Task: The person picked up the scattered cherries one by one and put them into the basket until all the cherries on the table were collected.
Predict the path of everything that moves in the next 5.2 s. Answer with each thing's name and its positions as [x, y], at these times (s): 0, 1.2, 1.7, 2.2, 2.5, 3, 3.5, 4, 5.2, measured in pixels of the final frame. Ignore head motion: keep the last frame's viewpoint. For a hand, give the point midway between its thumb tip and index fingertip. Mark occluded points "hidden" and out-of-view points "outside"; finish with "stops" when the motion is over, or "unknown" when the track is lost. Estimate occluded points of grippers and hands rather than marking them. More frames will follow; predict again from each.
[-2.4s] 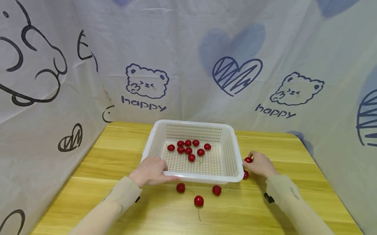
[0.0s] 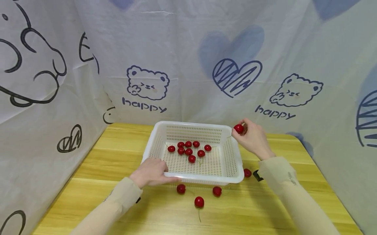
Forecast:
red cherry: [239, 129] [210, 129] [204, 133] [199, 141] [197, 146] [195, 149] [194, 150] [196, 154] [196, 154]
right hand: [232, 129] [204, 129] [200, 133] [195, 143] [195, 148] [194, 151] [192, 151] [194, 148] [221, 140]

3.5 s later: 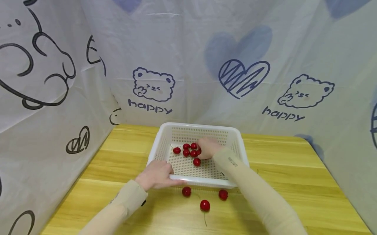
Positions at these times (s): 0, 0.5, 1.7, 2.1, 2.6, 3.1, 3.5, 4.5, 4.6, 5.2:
red cherry: [255, 176] [255, 176] [255, 176] [255, 176] [255, 176] [255, 176] [255, 176] [256, 174] [257, 174] [259, 167]
right hand: [197, 153] [200, 150] [227, 142] [241, 145] [250, 155] [249, 167] [248, 171] [250, 175] [250, 174] [251, 167]

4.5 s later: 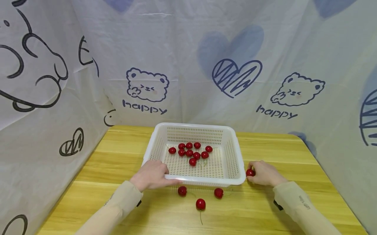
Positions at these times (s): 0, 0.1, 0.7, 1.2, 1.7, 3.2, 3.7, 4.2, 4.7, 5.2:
red cherry: [250, 172] [251, 172] [253, 165] [253, 156] [254, 143] [210, 129] [203, 136] [202, 143] [203, 146] [203, 147]
right hand: [244, 173] [245, 173] [245, 165] [247, 156] [247, 143] [205, 130] [199, 136] [197, 145] [198, 148] [198, 148]

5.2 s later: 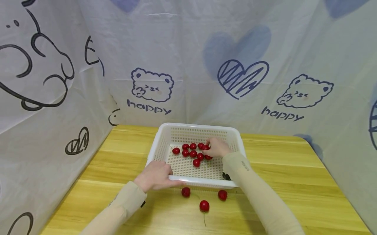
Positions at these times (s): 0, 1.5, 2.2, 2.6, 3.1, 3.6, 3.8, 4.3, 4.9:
white plastic basket: [198, 155] [198, 156] [204, 156] [214, 155] [217, 154] stops
red cherry: [207, 148] [222, 151] stops
left hand: [176, 180] [176, 180] [183, 179] [191, 176] [194, 155] [167, 143] [164, 147] [163, 159] [161, 163]
right hand: [202, 149] [198, 142] [204, 150] [218, 162] [227, 173] stops

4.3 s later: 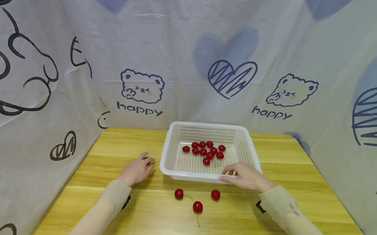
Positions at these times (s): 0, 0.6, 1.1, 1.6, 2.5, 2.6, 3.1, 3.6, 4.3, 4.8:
red cherry: [147, 160] [147, 160] hidden hidden [144, 157] [143, 156] [146, 145] [160, 134] [187, 129] [193, 143]
left hand: [155, 161] [153, 165] [153, 166] [151, 167] [147, 156] [147, 154] [150, 145] [164, 134] [188, 131] [193, 145]

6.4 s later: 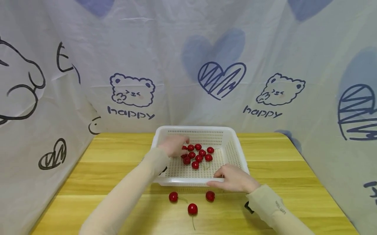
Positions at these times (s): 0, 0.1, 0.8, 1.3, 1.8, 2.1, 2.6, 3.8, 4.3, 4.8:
left hand: [187, 147] [186, 146] [182, 149] [183, 166] [182, 186] [186, 198] [189, 206] [195, 217] stops

